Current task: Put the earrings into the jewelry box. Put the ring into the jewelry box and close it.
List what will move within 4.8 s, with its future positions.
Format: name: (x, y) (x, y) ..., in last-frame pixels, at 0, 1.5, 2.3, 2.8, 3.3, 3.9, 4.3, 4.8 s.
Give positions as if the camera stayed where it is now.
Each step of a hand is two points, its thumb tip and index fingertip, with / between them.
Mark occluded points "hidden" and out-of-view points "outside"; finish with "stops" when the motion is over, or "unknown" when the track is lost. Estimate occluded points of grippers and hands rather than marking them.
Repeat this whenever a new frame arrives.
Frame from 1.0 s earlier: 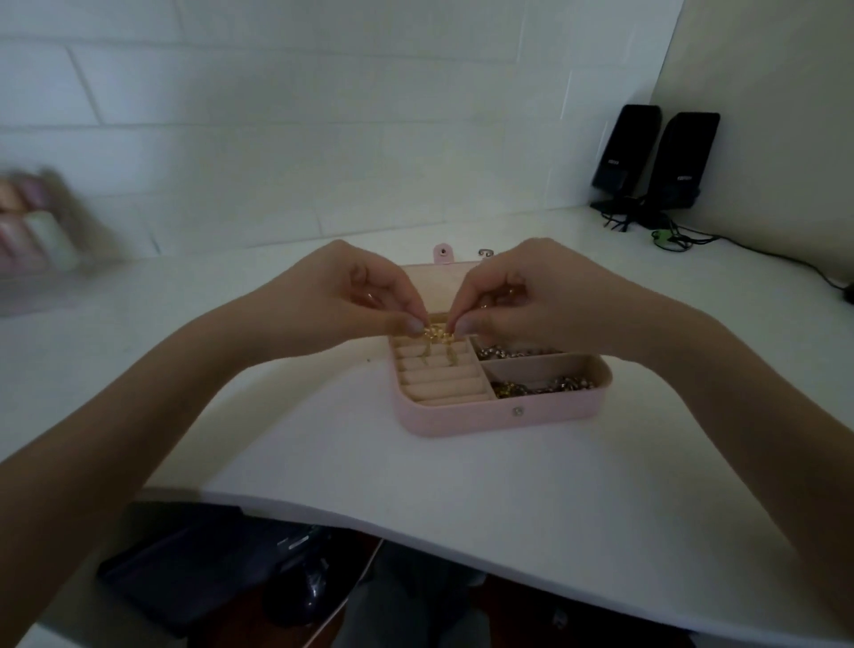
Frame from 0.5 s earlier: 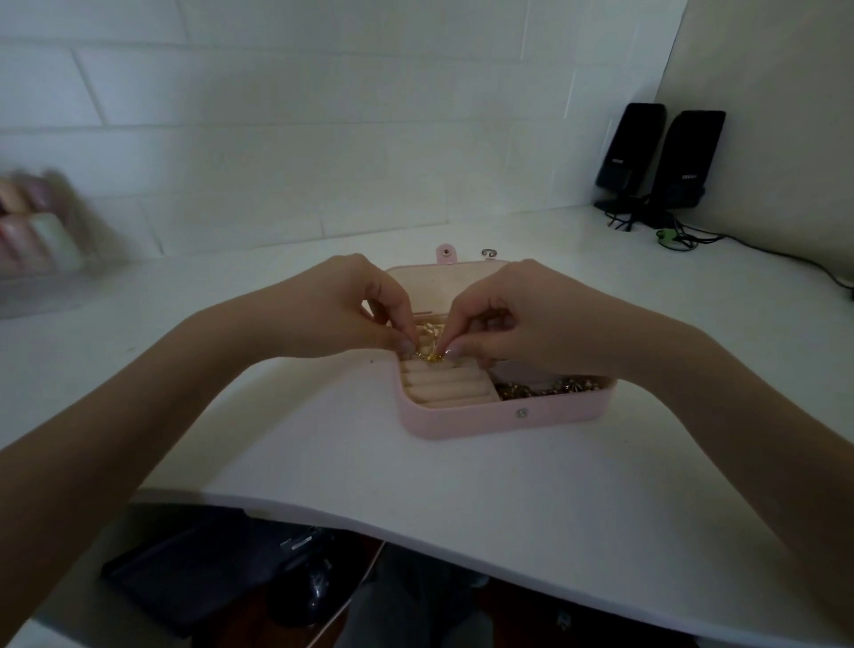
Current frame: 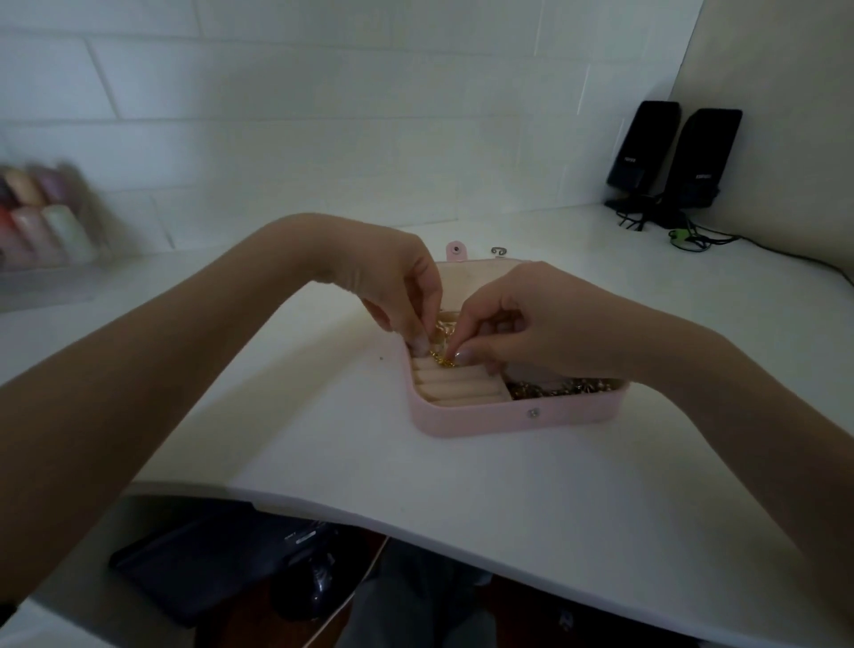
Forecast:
pink jewelry box: (510, 374) (510, 374) (502, 348) (424, 304) (370, 301) stops
gold dangling earrings: (442, 349) (329, 314) stops
thin silver ring: hidden (590, 295) (482, 316) hidden hidden hidden hidden hidden
thin silver ring: hidden (529, 263) (529, 263) (529, 263) (483, 257) (415, 249) hidden hidden
dark silver band ring: hidden hidden hidden (500, 261) (500, 261) (413, 248) hidden hidden
left hand: (423, 355)/(431, 342) (436, 307)/(426, 308) (445, 287)/(413, 232) (366, 242)/(362, 218) (314, 229)/(313, 229) (322, 229)/(323, 228) stops
right hand: (445, 356)/(444, 357) (603, 260)/(599, 265) (483, 314)/(482, 310) (563, 280)/(542, 260) (505, 264)/(502, 270) (412, 249)/(419, 251) (519, 258)/(518, 238) (525, 264)/(508, 257)

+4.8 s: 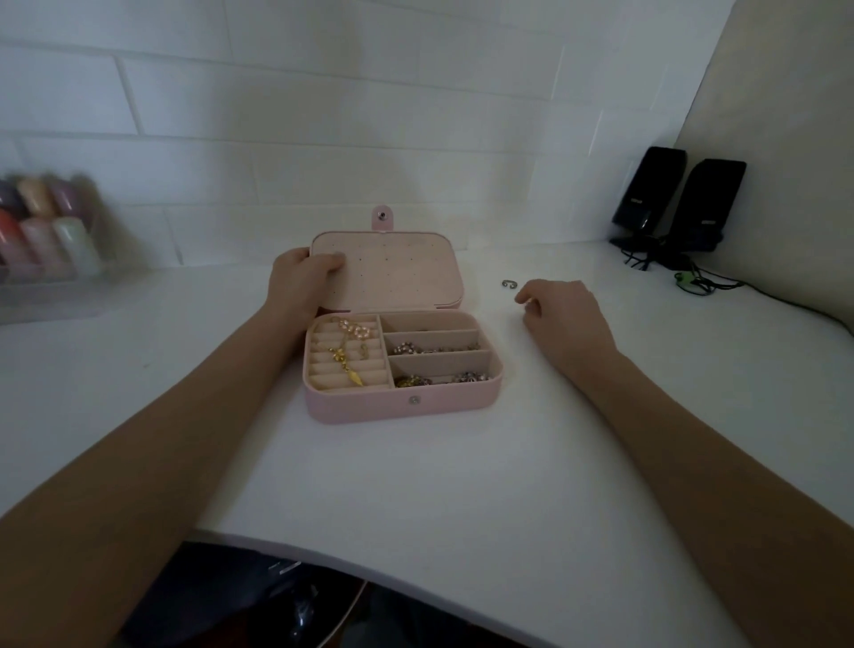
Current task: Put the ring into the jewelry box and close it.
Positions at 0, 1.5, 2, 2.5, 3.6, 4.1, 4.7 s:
pink jewelry box: (398, 339) (403, 341) (404, 338) (429, 306) (430, 313) (427, 311) (421, 312)
left hand: (340, 257)/(340, 255) (342, 257)/(344, 260) (343, 253)/(341, 251) (375, 247)/(377, 211) (414, 341)/(409, 241) (413, 336)/(412, 244) (411, 335)/(404, 240)
right hand: (538, 301)/(521, 293) (468, 267)/(456, 245) (467, 271)/(463, 247) (496, 278)/(503, 248) (446, 360)/(448, 261) (440, 360)/(436, 266) (425, 358)/(435, 269)

